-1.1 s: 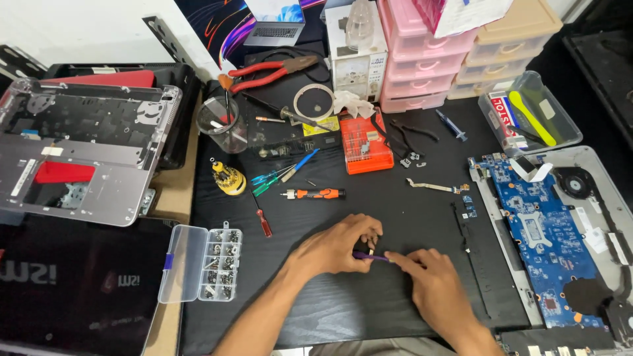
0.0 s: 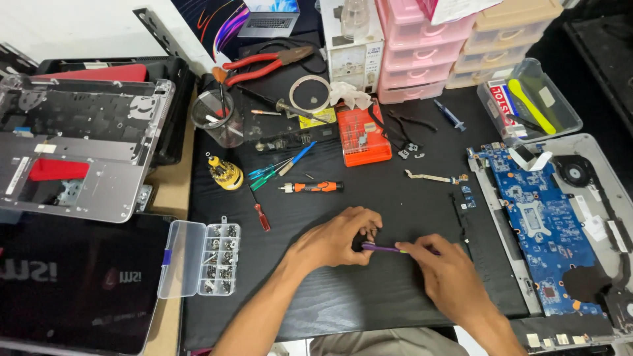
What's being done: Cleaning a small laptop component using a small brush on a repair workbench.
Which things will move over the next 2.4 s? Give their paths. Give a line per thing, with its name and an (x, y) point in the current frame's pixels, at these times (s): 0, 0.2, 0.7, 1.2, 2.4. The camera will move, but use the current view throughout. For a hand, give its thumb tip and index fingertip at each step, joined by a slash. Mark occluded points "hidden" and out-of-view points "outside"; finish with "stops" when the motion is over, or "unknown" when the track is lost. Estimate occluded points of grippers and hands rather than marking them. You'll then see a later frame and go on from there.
left hand: (364, 255)/(378, 230) (364, 255)/(376, 229) (362, 252)/(375, 225) (363, 253)/(377, 226) (371, 230)/(382, 226)
right hand: (420, 257)/(398, 246) (416, 255)/(398, 246) (413, 258)/(394, 246) (412, 257)/(392, 241) (407, 256)/(402, 241)

